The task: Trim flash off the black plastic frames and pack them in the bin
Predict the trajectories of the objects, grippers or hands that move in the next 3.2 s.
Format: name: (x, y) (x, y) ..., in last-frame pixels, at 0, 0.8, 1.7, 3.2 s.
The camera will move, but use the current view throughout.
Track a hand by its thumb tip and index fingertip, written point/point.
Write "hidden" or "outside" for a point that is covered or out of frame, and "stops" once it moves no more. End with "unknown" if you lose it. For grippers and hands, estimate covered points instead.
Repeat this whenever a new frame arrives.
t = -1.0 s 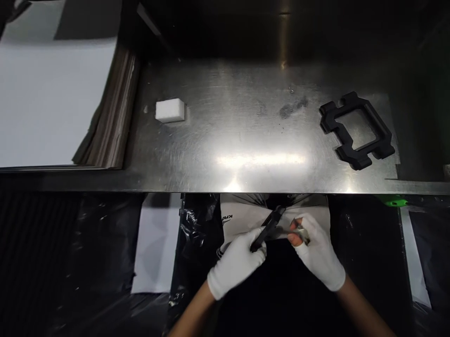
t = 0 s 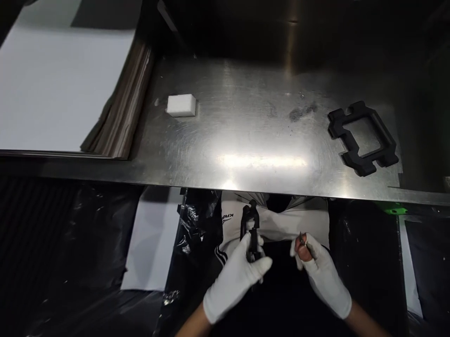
black plastic frame: (251, 234) (253, 239) (252, 240) (267, 173)
metal utility knife: (303, 242) (280, 262) (283, 259) (292, 170)
left hand: (274, 254)/(264, 247) (271, 260)/(264, 259) (272, 255)/(260, 261) (271, 155)/(275, 188)
right hand: (298, 246)/(293, 260) (279, 260)/(284, 277) (283, 257)/(286, 277) (299, 173)/(296, 167)

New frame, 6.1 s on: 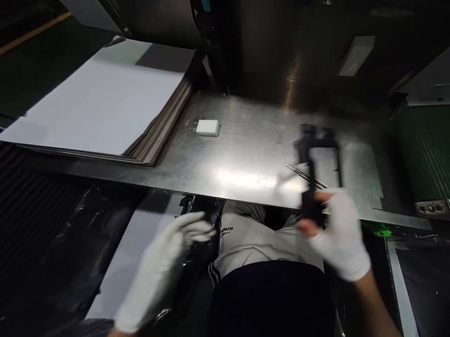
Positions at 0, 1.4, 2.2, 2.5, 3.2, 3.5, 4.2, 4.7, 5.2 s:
black plastic frame: (320, 178) (265, 243) (264, 242) (265, 239) (256, 251) (256, 251) (259, 251) (260, 250) (282, 204)
metal utility knife: (307, 178) (263, 265) (264, 266) (269, 269) (281, 277) (280, 278) (282, 279) (291, 271) (345, 225)
right hand: (299, 223)/(309, 204) (264, 265)/(262, 277) (266, 265)/(264, 279) unknown

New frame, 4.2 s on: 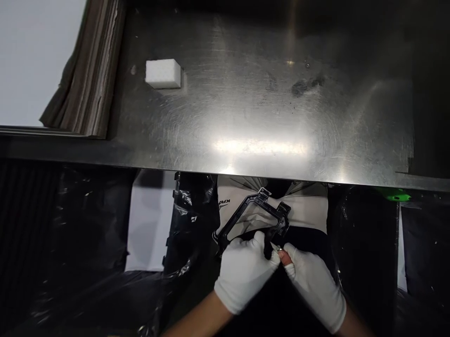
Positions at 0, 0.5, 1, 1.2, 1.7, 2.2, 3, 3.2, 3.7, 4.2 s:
black plastic frame: (253, 226) (253, 226) (265, 183) (278, 141) (284, 141) (285, 144) (240, 186) (247, 186) (253, 189) (269, 194)
metal utility knife: (279, 250) (289, 244) (356, 197) (346, 168) (295, 168) (312, 155) (338, 146) stops
right hand: (278, 249)/(280, 268) (289, 245)/(291, 262) (355, 202)/(347, 213) (341, 176)/(333, 178) (298, 170)/(293, 165) (315, 159)/(312, 162) (303, 155)/(262, 158) (314, 162)/(276, 168) (299, 175)/(285, 174) (343, 180)/(332, 181)

